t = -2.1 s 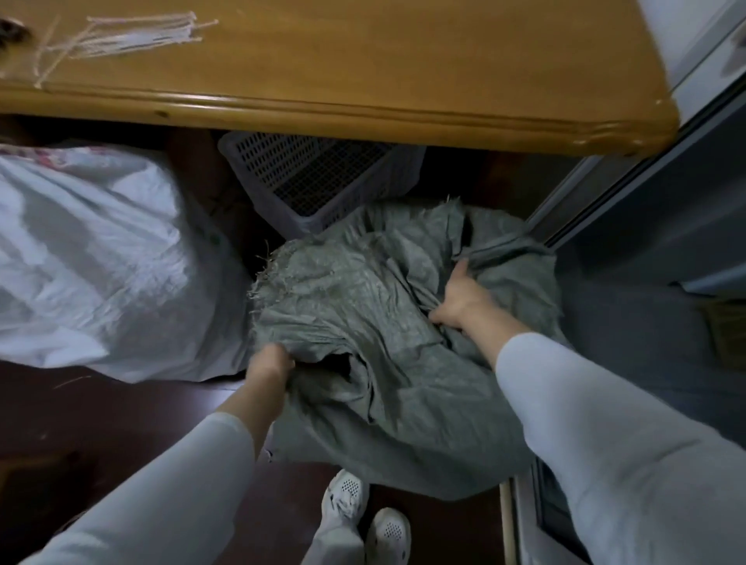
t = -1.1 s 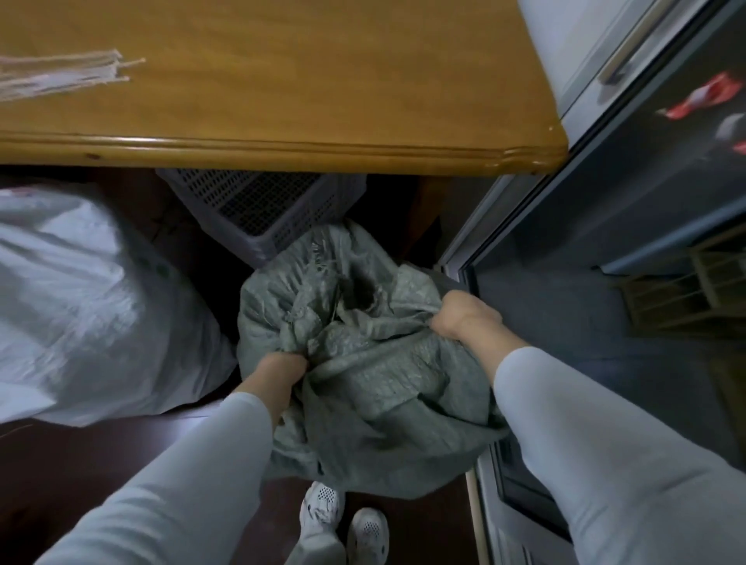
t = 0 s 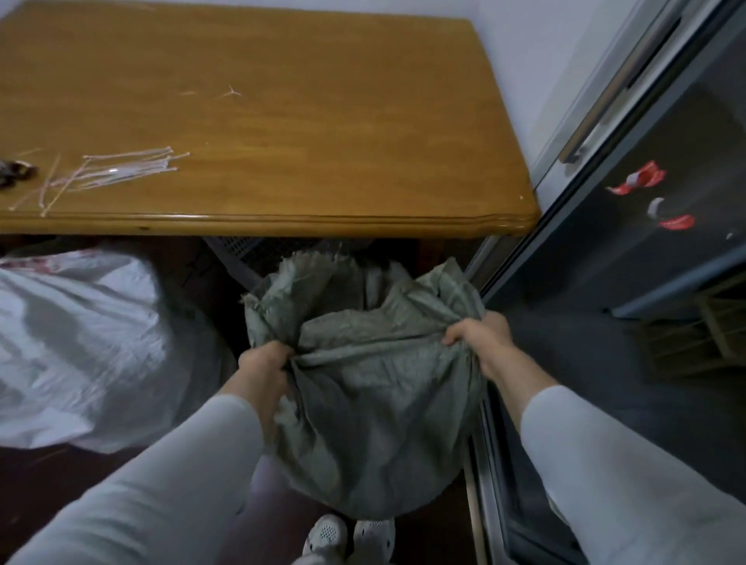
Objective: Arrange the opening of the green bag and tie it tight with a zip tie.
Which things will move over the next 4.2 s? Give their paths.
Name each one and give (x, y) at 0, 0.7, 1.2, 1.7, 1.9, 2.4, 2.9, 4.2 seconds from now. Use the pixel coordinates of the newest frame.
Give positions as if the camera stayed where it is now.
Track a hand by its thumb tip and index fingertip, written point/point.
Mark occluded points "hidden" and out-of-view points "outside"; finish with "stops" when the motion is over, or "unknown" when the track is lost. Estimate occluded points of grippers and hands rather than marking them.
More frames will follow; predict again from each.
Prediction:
green woven sack: (371, 384) (356, 379) (318, 366) (314, 365) (318, 360) (293, 358) (255, 335) (236, 331)
left hand: (294, 357)/(276, 351) (275, 367)/(281, 363) (252, 361)/(267, 345) (262, 319)/(224, 329) (255, 322)/(246, 319) (235, 256)/(229, 254) (220, 236)/(234, 245) (187, 239)/(225, 219)
right hand: (445, 347)/(448, 321) (454, 402)/(480, 381) (324, 386)/(320, 387) (357, 361)/(358, 310) (392, 381)/(405, 375) (263, 321)/(274, 320) (263, 269)/(267, 267) (258, 275)/(259, 238)

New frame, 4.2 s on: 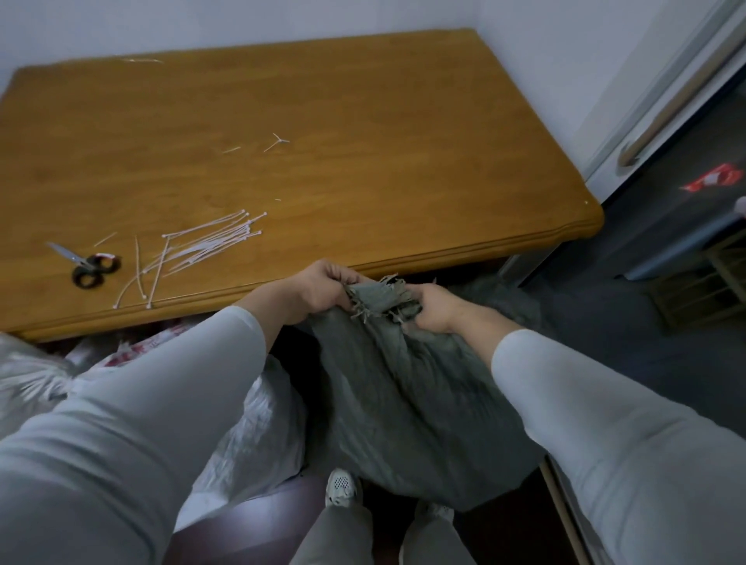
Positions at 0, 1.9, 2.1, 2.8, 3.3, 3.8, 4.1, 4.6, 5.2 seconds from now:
green woven sack: (408, 390) (425, 386) (443, 378) (435, 381) (438, 377) (440, 368) (438, 372) (442, 383) (427, 386)
left hand: (349, 314)/(377, 288) (357, 335)/(358, 329) (373, 325)/(372, 319) (380, 323)/(378, 316) (384, 314)/(378, 308) (400, 314)/(384, 300) (396, 290)/(420, 294) (380, 323)/(396, 323) (369, 344)/(379, 347)
right hand: (400, 330)/(383, 293) (409, 340)/(405, 341) (454, 279)/(443, 289) (404, 348)/(414, 326) (454, 317)/(435, 329) (445, 285)/(434, 273) (423, 300)/(407, 284) (470, 344)/(468, 343) (416, 338)/(410, 312)

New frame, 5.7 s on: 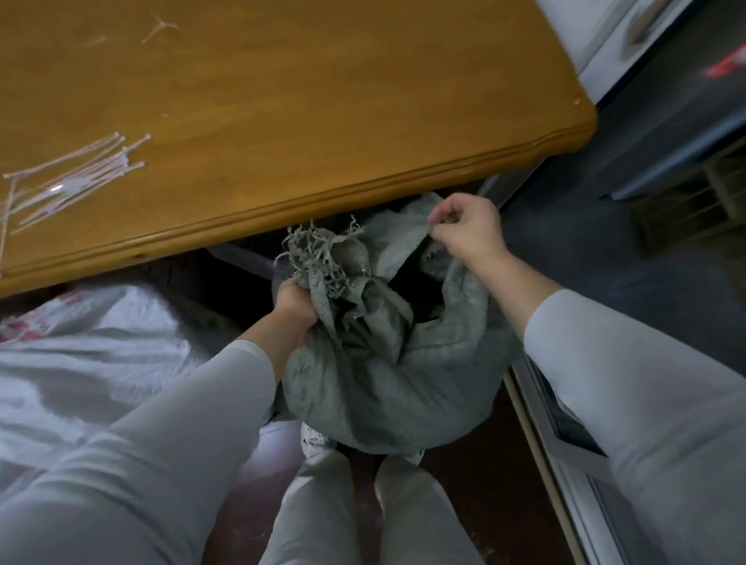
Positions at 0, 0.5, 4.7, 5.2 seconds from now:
green woven sack: (390, 344) (391, 346) (402, 340) (404, 335)
left hand: (305, 278)/(329, 270) (304, 267)/(334, 258) (320, 265)/(326, 268) unknown
right hand: (432, 229)/(428, 223) (416, 302)/(398, 239) (421, 215)/(391, 203) (405, 237)/(371, 216)

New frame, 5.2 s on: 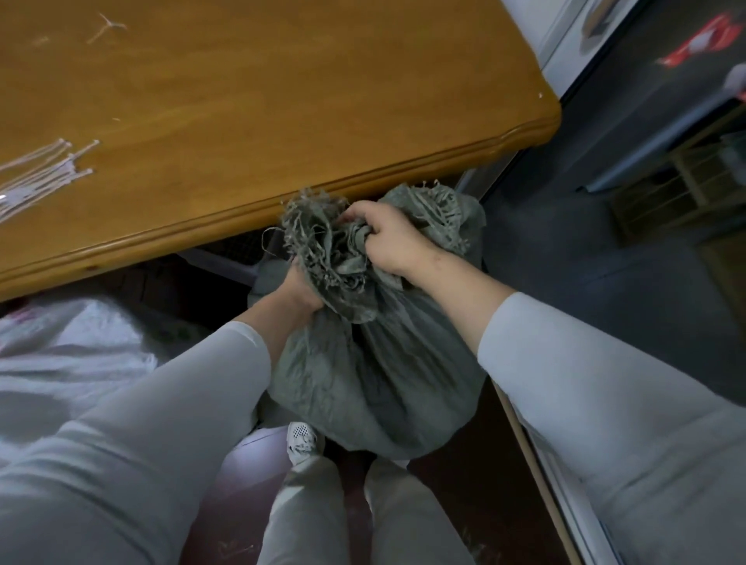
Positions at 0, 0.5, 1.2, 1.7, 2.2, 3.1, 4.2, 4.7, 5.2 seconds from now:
green woven sack: (373, 338) (380, 336) (369, 343) (370, 342) (373, 336) (399, 329) (406, 316) (396, 317) (405, 328)
right hand: (370, 236)/(335, 216) (417, 286)/(428, 230) (369, 237)/(352, 258) (389, 199)/(382, 199) (408, 249)/(391, 207) (402, 259)/(413, 253) (428, 255)/(393, 246) (417, 265)/(410, 260) (402, 234)/(391, 232)

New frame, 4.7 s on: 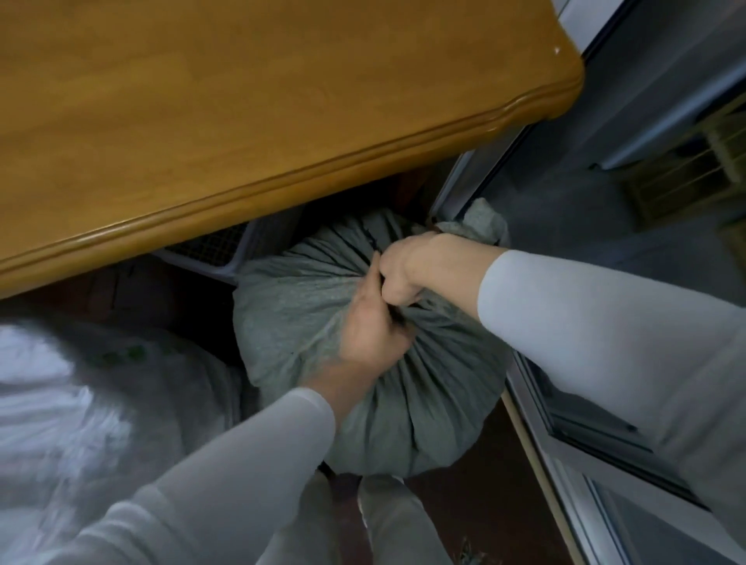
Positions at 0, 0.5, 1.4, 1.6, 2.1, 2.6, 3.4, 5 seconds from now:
green woven sack: (373, 344) (383, 359) (351, 369) (337, 372) (290, 380) (243, 391) (252, 368) (298, 372)
white zip tie: hidden hidden hidden hidden hidden hidden outside (254, 56)
left hand: (418, 319)/(380, 251) (392, 302)/(365, 301) (348, 300)/(360, 304) (317, 301)/(348, 308) (200, 314)/(251, 312) (121, 323)/(190, 316) (143, 300)/(210, 304) (251, 289)/(276, 310)
right hand: (397, 279)/(390, 270) (370, 246)/(357, 243) (343, 324)/(350, 309) (315, 330)/(333, 323) (221, 328)/(213, 324) (2, 215)/outside (42, 148)/(42, 146) (224, 123)/(211, 151)

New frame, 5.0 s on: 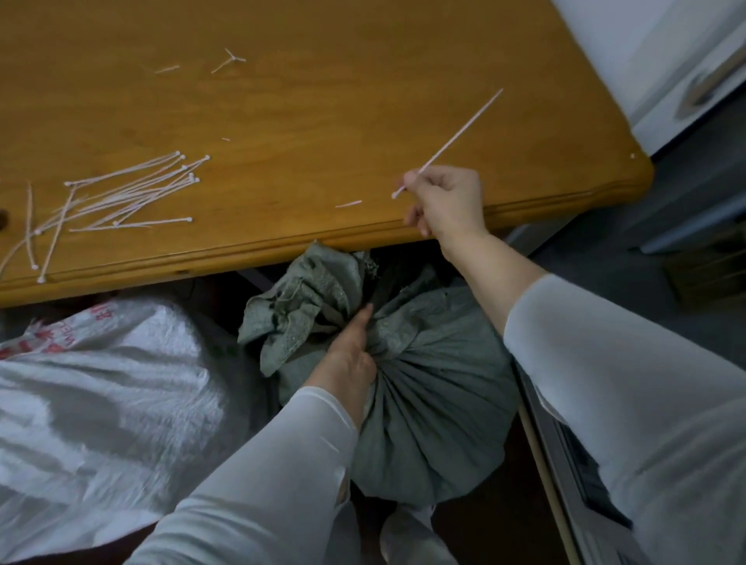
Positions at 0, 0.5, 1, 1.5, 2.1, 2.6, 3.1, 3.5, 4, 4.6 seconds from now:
green woven sack: (402, 373) (414, 371) (424, 368) (420, 370) (419, 364) (419, 364) (399, 359) (393, 359) (391, 358) (394, 353)
white zip tie: (449, 142) (474, 209) (492, 257) hidden hidden hidden hidden hidden hidden hidden

